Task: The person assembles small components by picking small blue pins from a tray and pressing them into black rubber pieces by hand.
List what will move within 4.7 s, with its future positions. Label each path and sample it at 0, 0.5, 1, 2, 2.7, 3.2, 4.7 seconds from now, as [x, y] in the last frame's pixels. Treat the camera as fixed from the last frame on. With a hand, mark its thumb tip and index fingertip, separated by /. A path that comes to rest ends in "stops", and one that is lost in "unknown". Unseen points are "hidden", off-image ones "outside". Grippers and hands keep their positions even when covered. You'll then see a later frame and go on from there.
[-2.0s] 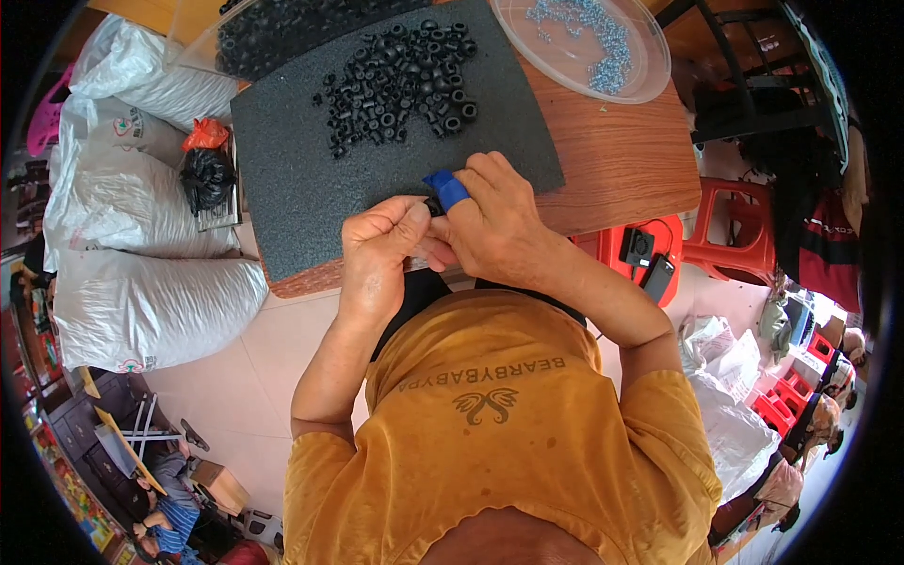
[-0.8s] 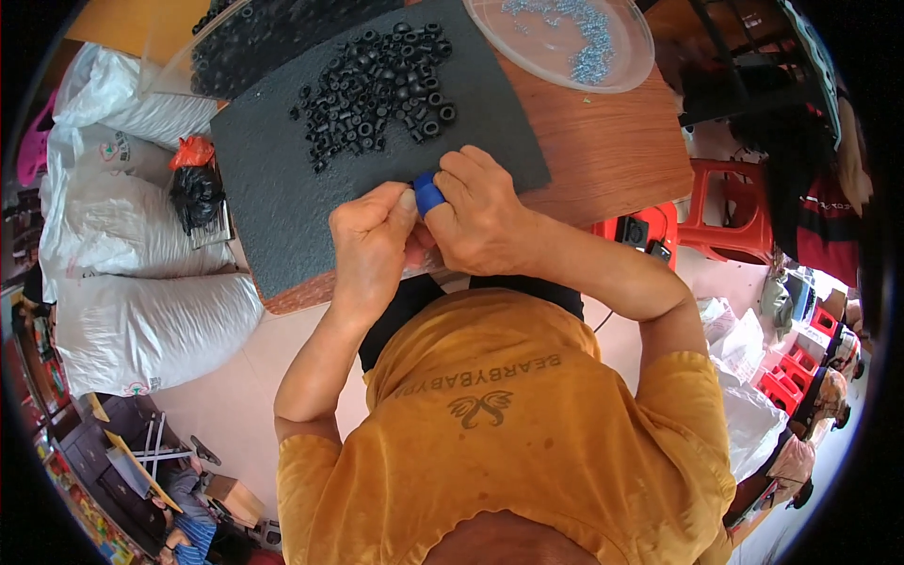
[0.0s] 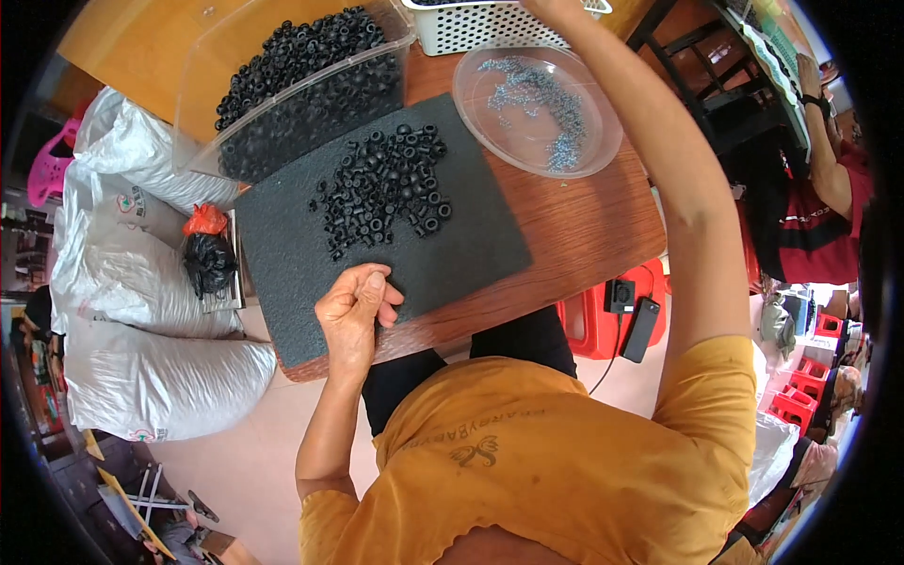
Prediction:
round black rubber cap: hidden hidden hidden hidden [396, 260] [408, 272] [408, 287]
small blue pin: hidden hidden hidden hidden [457, 193] [410, 262] hidden
left hand: [379, 271]/[389, 272] [424, 250]/[429, 234] [421, 242]/[431, 225] [393, 268]/[400, 251] [395, 262]/[389, 240] [408, 270]/[407, 249] [405, 285]/[416, 272]
right hand: outside [480, 107]/[499, 104] [527, 155]/[537, 153] [487, 127]/[490, 122] [471, 193]/[481, 179] [422, 264]/[425, 240] [415, 274]/[438, 271]

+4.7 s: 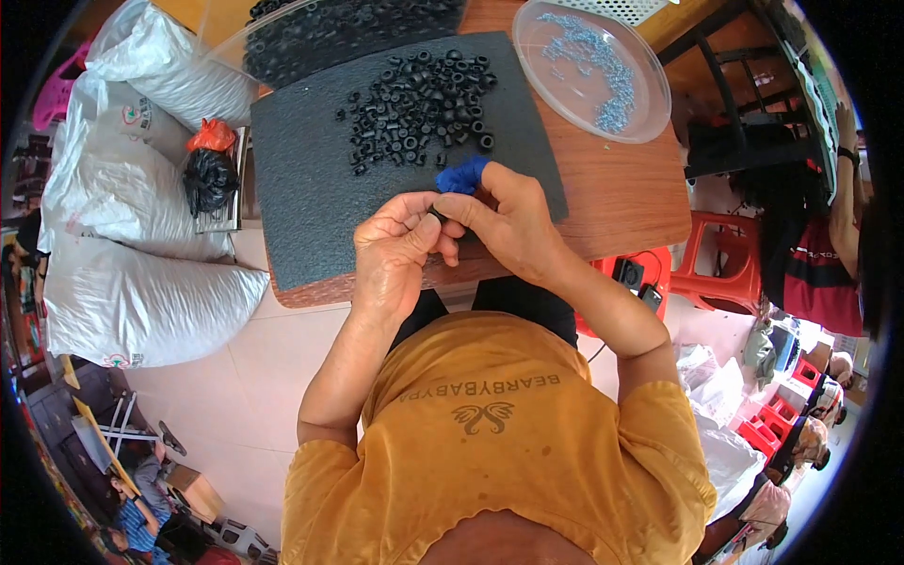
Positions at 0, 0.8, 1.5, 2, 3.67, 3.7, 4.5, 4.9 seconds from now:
round black rubber cap: [434, 215] [399, 210] [396, 200] [401, 195] [440, 228] [441, 229] [436, 222] [432, 224]
small black rubber sleeve: hidden [446, 152] [438, 177] [417, 211] [449, 220] stops
left hand: [431, 212]/[445, 201] [394, 211]/[403, 194] [391, 199]/[402, 188] [398, 197]/[400, 181] [425, 217]/[450, 212] [426, 217]/[451, 212] [442, 227]/[443, 209] [439, 230]/[439, 210]
right hand: [444, 202]/[467, 204] [448, 167]/[455, 157] [439, 188]/[443, 168] [423, 218]/[424, 190] [457, 222]/[463, 179] [457, 223]/[464, 180] [463, 217]/[467, 186] [466, 213]/[467, 185]

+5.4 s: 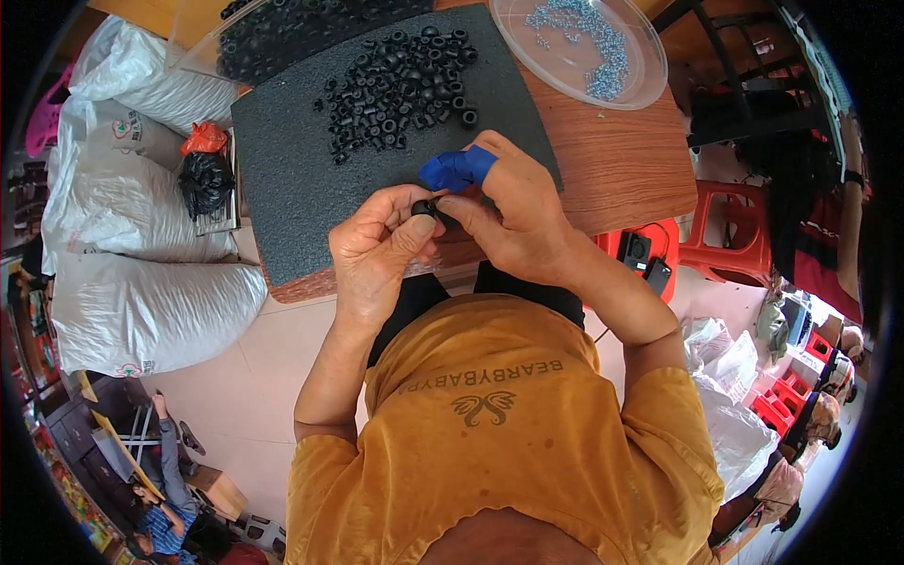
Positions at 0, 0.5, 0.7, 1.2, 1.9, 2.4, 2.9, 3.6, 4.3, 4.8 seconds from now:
round black rubber cap: [422, 210] [425, 206] [426, 207] [426, 209] [445, 219] [444, 205] [434, 204] [430, 204] [429, 206] [424, 190]
small black rubber sleeve: [436, 205] [437, 203] [437, 204] hidden hidden [455, 210] [447, 209] [437, 208] [436, 210] [432, 194]
left hand: [429, 215]/[430, 195] [431, 209]/[433, 192] [432, 209]/[435, 192] [432, 210]/[435, 196] [434, 206]/[446, 201] [431, 199]/[437, 195] [423, 193]/[426, 189] [419, 198]/[441, 208] [424, 203]/[436, 213] [411, 186]/[428, 189]
right hand: [448, 198]/[439, 175] [450, 199]/[444, 170] [450, 197]/[448, 170] [448, 201]/[447, 183] [463, 206]/[458, 190] [443, 226]/[452, 183] [436, 222]/[458, 209] [441, 221]/[468, 220] [438, 230]/[462, 217] [433, 213]/[449, 201]

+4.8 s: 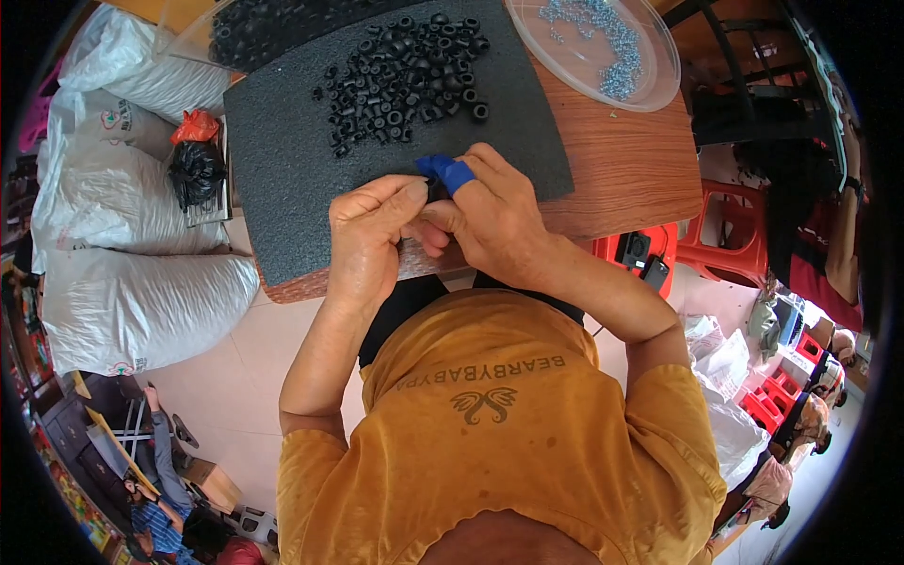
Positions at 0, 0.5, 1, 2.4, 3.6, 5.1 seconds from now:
right hand: [439, 211]/[457, 200] [447, 204]/[448, 195] [455, 201]/[459, 202] [443, 185]/[445, 174] [438, 163]/[454, 183] [452, 183]/[473, 181]

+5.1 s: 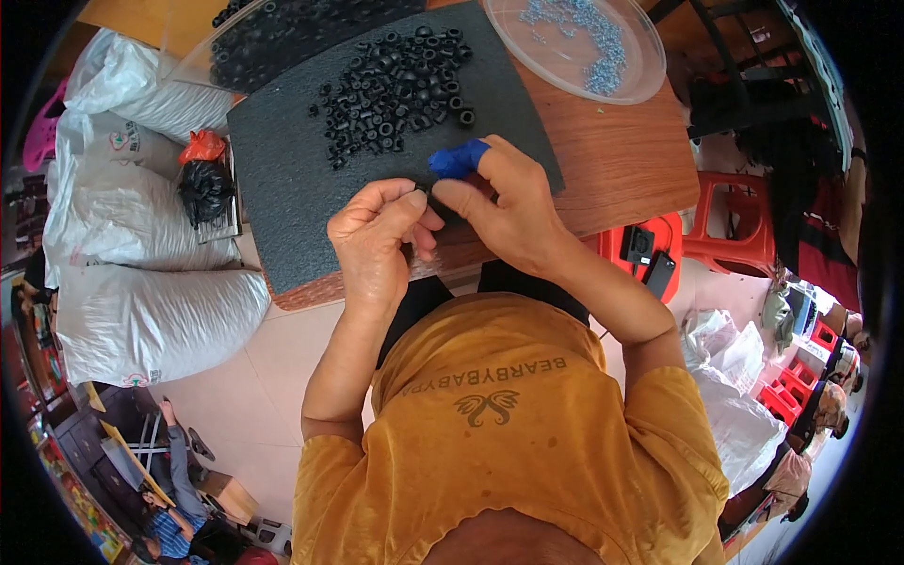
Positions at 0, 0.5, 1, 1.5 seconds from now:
left hand: [417, 192]/[421, 190] [416, 192]/[419, 187] [409, 189]/[430, 199] [413, 195]/[435, 206]
right hand: [443, 188]/[463, 185] [426, 220]/[447, 210] [434, 215]/[457, 206] [442, 230]/[461, 218]

